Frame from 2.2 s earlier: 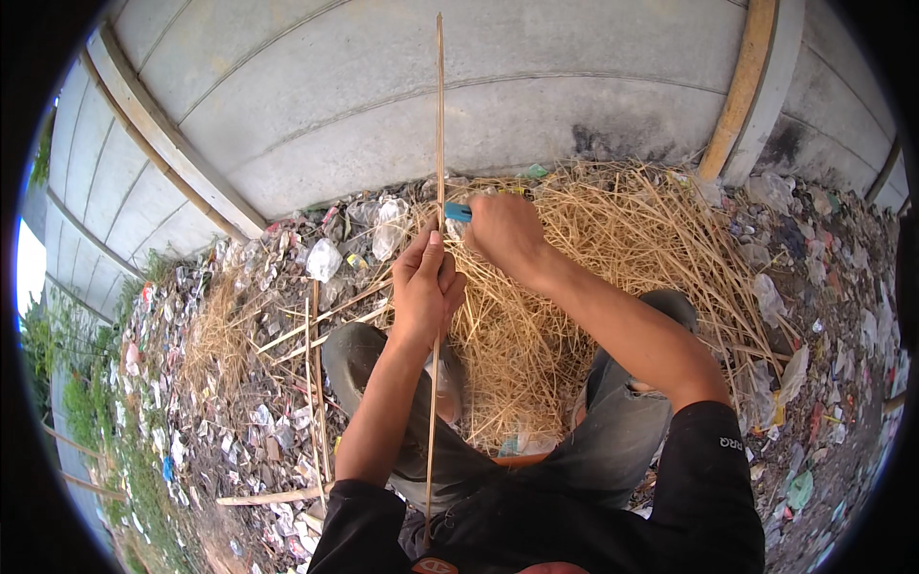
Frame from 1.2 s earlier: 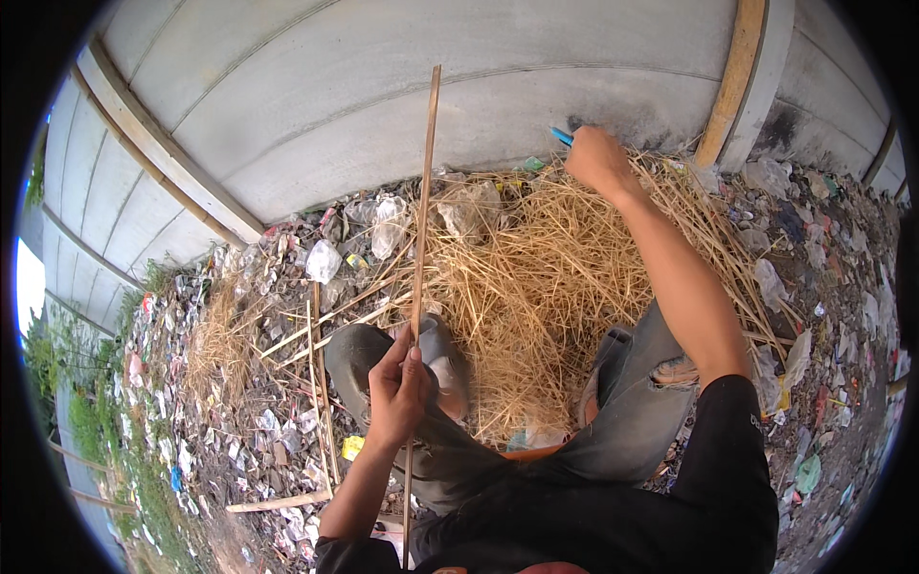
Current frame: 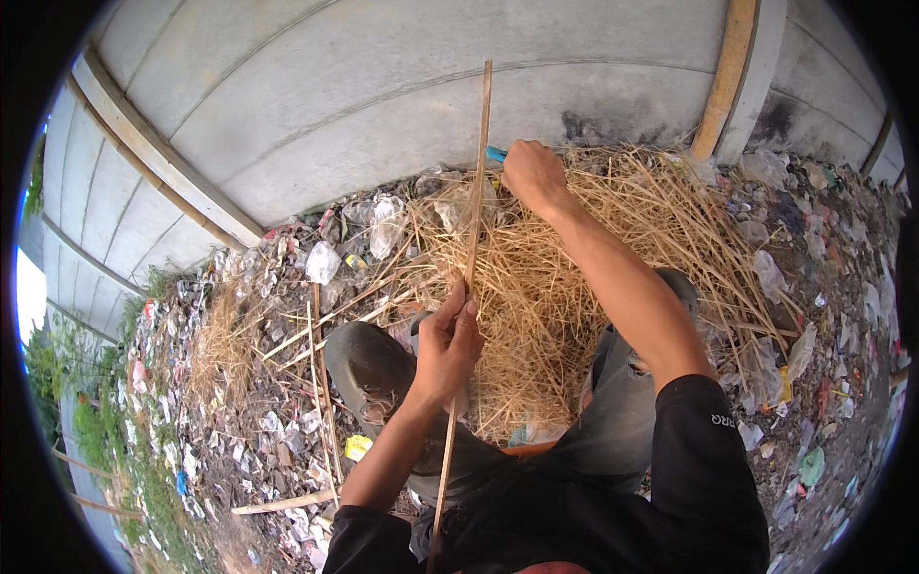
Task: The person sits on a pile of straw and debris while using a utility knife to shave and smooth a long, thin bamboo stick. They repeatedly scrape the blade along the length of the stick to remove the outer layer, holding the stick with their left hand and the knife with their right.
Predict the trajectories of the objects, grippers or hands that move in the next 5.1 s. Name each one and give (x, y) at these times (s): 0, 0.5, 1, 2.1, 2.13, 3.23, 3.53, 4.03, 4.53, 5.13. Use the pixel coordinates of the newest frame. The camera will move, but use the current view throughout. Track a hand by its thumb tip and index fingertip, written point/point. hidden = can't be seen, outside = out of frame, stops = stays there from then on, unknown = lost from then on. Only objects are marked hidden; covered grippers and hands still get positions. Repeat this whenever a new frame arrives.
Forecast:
blue utility knife: (498, 155) (554, 103) (638, 102) (533, 121) (531, 121) (446, 233) (442, 239) (564, 103) (510, 153) (469, 180)
thin shaved bamboo stick: (467, 309) (487, 293) (353, 215) (476, 270) (475, 270) (425, 305) (427, 312) (548, 354) (429, 299) (451, 320)
left hand: (472, 301)/(472, 278) (493, 294)/(494, 266) (355, 193)/(357, 173) (478, 291)/(483, 289) (474, 288)/(481, 288) (421, 267)/(433, 289) (423, 278)/(435, 300) (507, 353)/(510, 375) (426, 297)/(443, 314) (457, 311)/(463, 334)
right hand: (512, 167)/(517, 176) (565, 114)/(571, 120) (629, 121)/(635, 130) (492, 100)/(488, 126) (492, 105)/(489, 129) (468, 234)/(473, 240) (464, 228)/(471, 236) (559, 126)/(558, 134) (529, 170)/(532, 173) (490, 180)/(495, 193)

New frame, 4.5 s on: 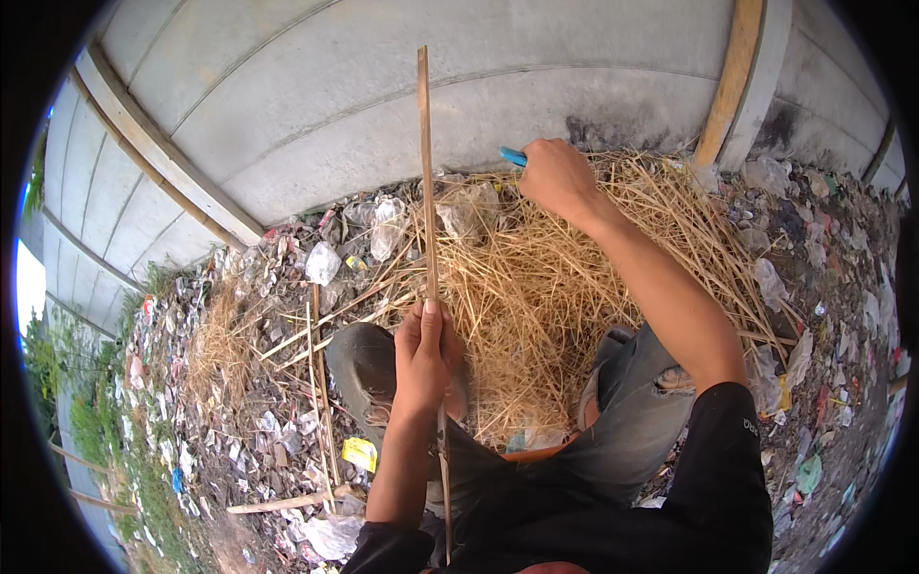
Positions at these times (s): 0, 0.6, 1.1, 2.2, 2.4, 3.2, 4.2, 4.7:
blue utility knife: (515, 158) (474, 184) (626, 92) (472, 196) (454, 237) (548, 118) (462, 262) (504, 188)
thin shaved bamboo stick: (432, 304) (454, 327) (494, 347) (458, 313) (435, 315) (470, 325) (442, 310) (482, 319)
left hand: (429, 302)/(445, 320) (460, 318)/(466, 340) (489, 397)/(498, 420) (449, 337)/(469, 359) (429, 330)/(449, 351) (467, 349)/(480, 369) (438, 290)/(444, 310) (492, 324)/(495, 344)
right hand: (535, 176)/(537, 179) (495, 185)/(500, 198) (618, 110)/(623, 118) (479, 214)/(479, 212) (472, 234)/(470, 236) (554, 141)/(561, 146) (482, 260)/(484, 262) (520, 176)/(526, 185)

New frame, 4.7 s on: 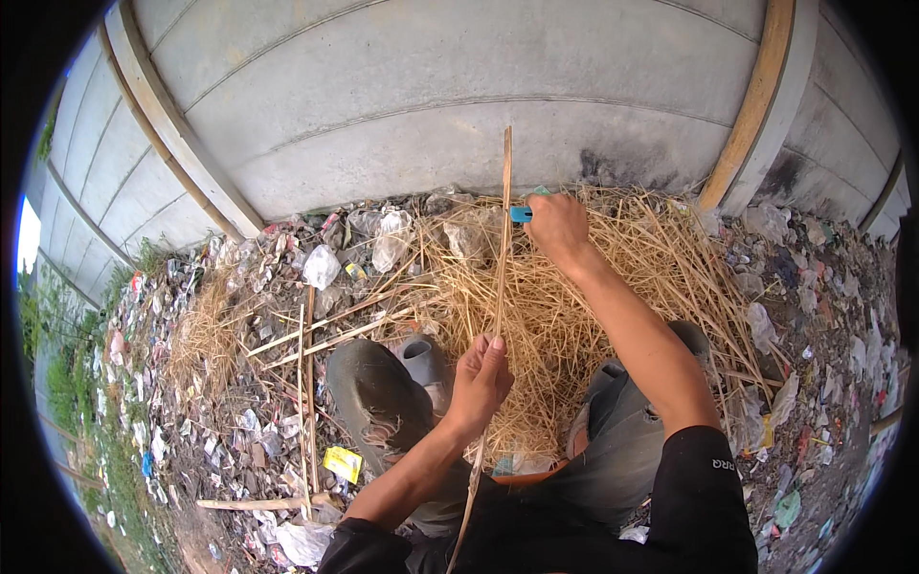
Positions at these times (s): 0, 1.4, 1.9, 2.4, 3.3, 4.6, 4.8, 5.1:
blue utility knife: (523, 215) (603, 152) (545, 175) (507, 230) (529, 200) (630, 153) (622, 146) (590, 147)
thin shaved bamboo stick: (495, 344) (518, 355) (471, 343) (468, 345) (478, 365) (501, 370) (461, 356) (415, 318)
left hand: (506, 350)/(506, 370) (510, 365)/(511, 386) (477, 326)/(488, 324) (470, 333)/(480, 320) (487, 363)/(505, 355) (485, 411)/(507, 390) (450, 377)/(471, 357) (409, 322)/(430, 303)
right hand: (540, 205)/(545, 215) (596, 172)/(601, 177) (552, 204)/(557, 208) (536, 246)/(538, 245) (557, 203)/(561, 216) (630, 171)/(629, 179) (625, 169)/(627, 173) (591, 171)/(596, 172)

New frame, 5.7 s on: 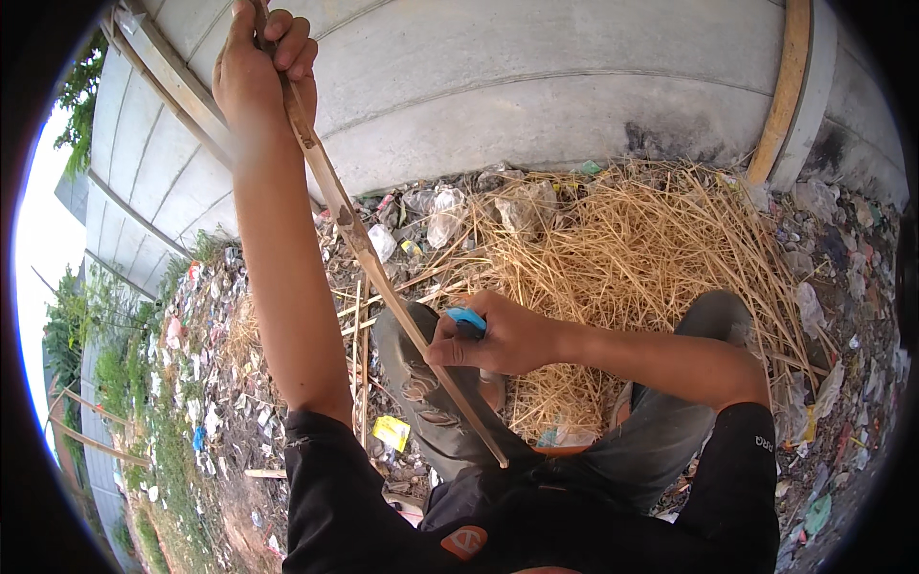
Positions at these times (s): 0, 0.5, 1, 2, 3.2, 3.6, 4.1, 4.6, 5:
blue utility knife: (467, 321) (610, 163) (823, 285) (720, 211) (625, 261) (623, 257) (626, 260) (624, 261) (645, 255)
thin shaved bamboo stick: (330, 187) (542, 166) hidden hidden hidden hidden hidden hidden hidden
long flat bamboo strip: (391, 309) (391, 309) (391, 309) (391, 309) (391, 309) (391, 309) (391, 309) (391, 307) (316, 244)
left hand: (238, 11)/outside (386, 259)/(403, 260) (495, 372)/(491, 378) (492, 383)/(481, 395) (444, 300)/(440, 296) (451, 318)/(450, 319) (439, 306)/(434, 298) (427, 304)/(427, 300) (335, 247)/(338, 239)
right hand: (430, 357)/(442, 356) (559, 177)/(594, 205) (815, 284)/(823, 292) (681, 200)/(683, 216) (595, 265)/(602, 271) (591, 258)/(599, 268) (594, 262)/(602, 270) (592, 262)/(602, 271) (611, 253)/(619, 266)

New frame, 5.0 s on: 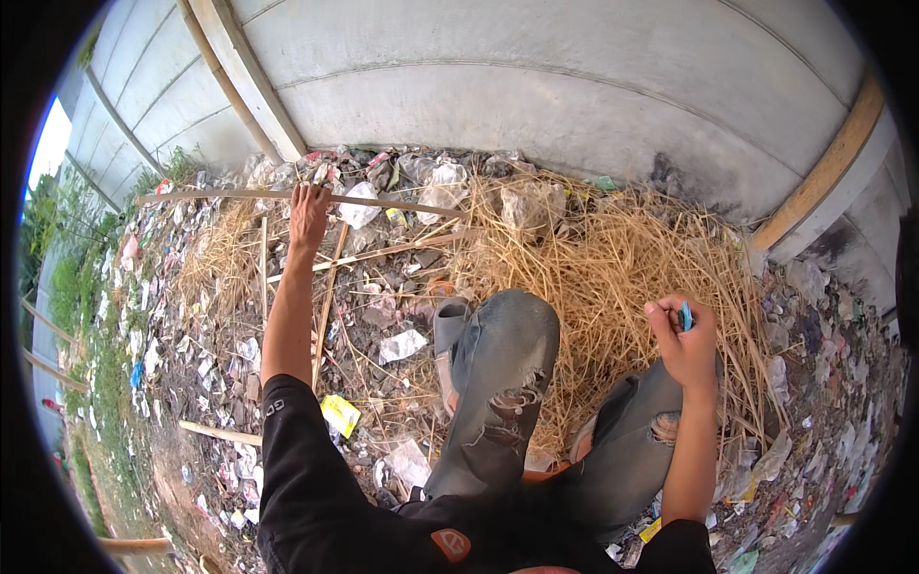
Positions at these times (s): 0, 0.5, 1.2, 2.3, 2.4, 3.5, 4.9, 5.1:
blue utility knife: (685, 319) (697, 314) (701, 309) (708, 294) (712, 295) (592, 347) (769, 483) (730, 437)
long flat bamboo strip: (304, 195) (352, 24) (654, 153) (511, 210) (505, 214) (558, 405) hidden (807, 515)
left hand: (322, 199)/(328, 191) (343, 10)/(346, 6) (580, 138)/(581, 138) (515, 125)/(554, 138) (510, 126)/(551, 139) (531, 236)/(513, 198) (607, 442)/(607, 431) (486, 442)/(484, 436)
right hand: (652, 306)/(654, 320) (669, 305)/(671, 320) (672, 302)/(672, 317) (677, 286)/(677, 297) (678, 286)/(678, 294) (564, 329)/(568, 315) (772, 462)/(764, 454) (724, 416)/(717, 407)

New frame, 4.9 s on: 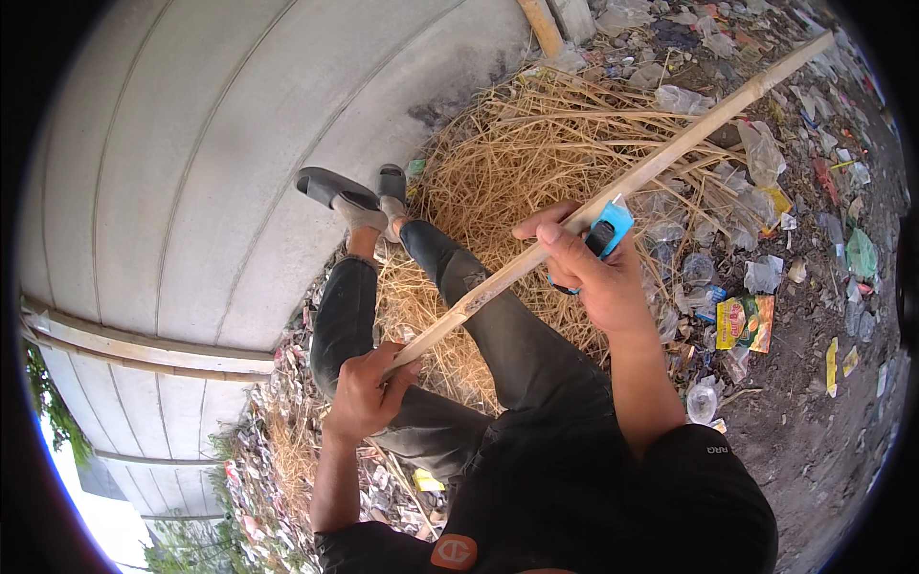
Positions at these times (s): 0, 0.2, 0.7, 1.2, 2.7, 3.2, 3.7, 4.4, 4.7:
blue utility knife: (603, 237) (516, 254) (436, 322) (449, 338) (472, 388) (493, 201) (485, 391) (507, 257) (442, 357)
long flat bamboo strip: (582, 220) (504, 253) (429, 307) (411, 319) (414, 319) (418, 317) (419, 316) (412, 310) (413, 296)
left hand: (416, 365)/(408, 359) (416, 420)/(413, 417) (447, 418)/(447, 417) (427, 382)/(442, 390) (425, 377)/(443, 386) (432, 376)/(447, 385) (431, 375)/(449, 387) (428, 379)/(444, 391) (431, 368)/(441, 380)
right hand: (548, 230)/(532, 234) (471, 256)/(471, 254) (413, 332)/(418, 335) (437, 361)/(451, 355) (471, 411)/(478, 391) (471, 223)/(489, 226) (487, 403)/(476, 395) (476, 241)/(496, 255) (431, 368)/(464, 357)

